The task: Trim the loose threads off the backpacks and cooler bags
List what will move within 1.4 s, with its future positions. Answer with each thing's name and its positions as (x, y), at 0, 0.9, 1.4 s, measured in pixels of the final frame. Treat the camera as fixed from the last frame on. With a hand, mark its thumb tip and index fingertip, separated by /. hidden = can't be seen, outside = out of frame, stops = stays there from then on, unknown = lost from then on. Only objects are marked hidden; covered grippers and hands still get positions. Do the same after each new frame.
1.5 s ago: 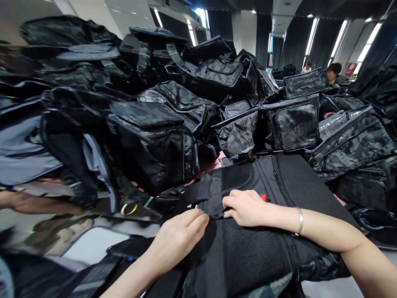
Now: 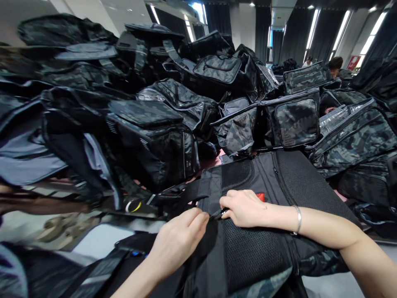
camouflage backpack with black mesh back: (265, 225) (251, 220) (243, 217)
red-handled thread snips: (248, 203) (235, 212) (236, 213)
left hand: (204, 222)/(207, 222) (201, 224)/(204, 226) (173, 240)/(180, 244)

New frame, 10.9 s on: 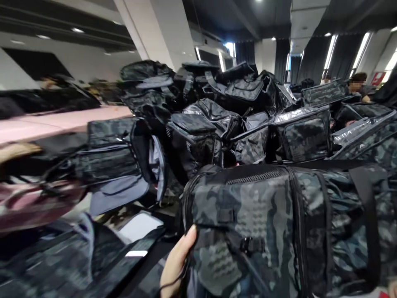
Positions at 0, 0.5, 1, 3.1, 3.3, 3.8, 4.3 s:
camouflage backpack with black mesh back: hidden (267, 207) (265, 181) (280, 214) (276, 208) (274, 199) (276, 194)
red-handled thread snips: hidden (355, 262) (336, 189) (369, 200) (355, 185) (265, 173) (262, 170)

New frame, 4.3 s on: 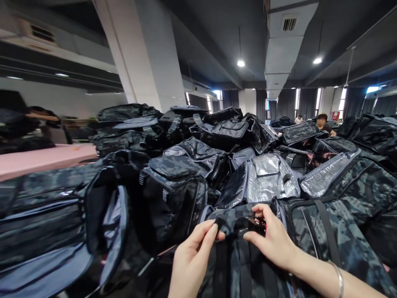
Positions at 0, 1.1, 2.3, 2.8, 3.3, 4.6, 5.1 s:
camouflage backpack with black mesh back: (279, 257) (283, 257) (290, 258) (289, 257) (289, 256) (292, 255) (293, 254)
red-handled thread snips: (259, 223) (253, 224) (261, 236) (264, 228) (261, 228) (267, 227) (265, 231)
left hand: (218, 229)/(220, 226) (231, 234)/(234, 239) (244, 241)/(249, 242) (237, 233)/(239, 242) (241, 235)/(242, 244) (241, 239)/(243, 234) unknown
right hand: (251, 230)/(252, 213) (253, 224)/(248, 223) (256, 229)/(251, 234) (258, 231)/(257, 223) (256, 227)/(256, 228) (249, 236)/(251, 220) unknown

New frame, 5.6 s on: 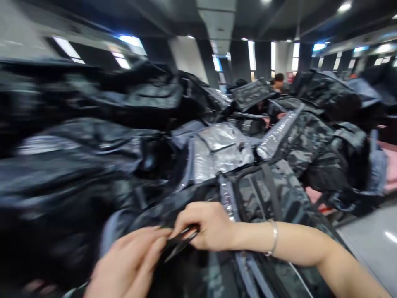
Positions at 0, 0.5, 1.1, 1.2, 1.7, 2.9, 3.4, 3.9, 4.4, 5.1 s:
camouflage backpack with black mesh back: (233, 236) (222, 249) (220, 246) (219, 247) (221, 247) (224, 239) stops
red-handled thread snips: (189, 234) (188, 224) (175, 229) (175, 230) (179, 226) (190, 219) (190, 217) (188, 224) (187, 225) (179, 229)
right hand: (169, 239)/(170, 243) (176, 234)/(172, 215) (181, 228)/(167, 223) (181, 228)/(166, 225) (183, 226)/(170, 227) (184, 223)/(185, 215) (183, 220)/(187, 212) (181, 226)/(184, 216) (180, 227)/(183, 218) (175, 235)/(181, 221)

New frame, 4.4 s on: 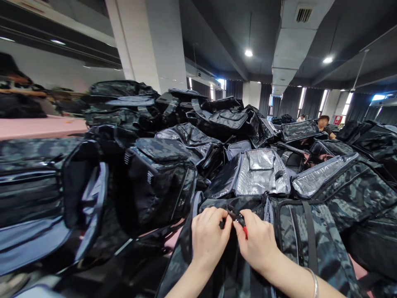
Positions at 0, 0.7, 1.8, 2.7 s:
red-handled thread snips: (242, 223) (239, 221) (240, 221) (258, 214)
left hand: (227, 214)/(227, 221) (228, 215)/(227, 222) (228, 215)/(229, 222) (222, 197)/(224, 198)
right hand: (239, 221)/(239, 215) (240, 224)/(239, 216) (240, 222)/(239, 216) (252, 206)/(252, 206)

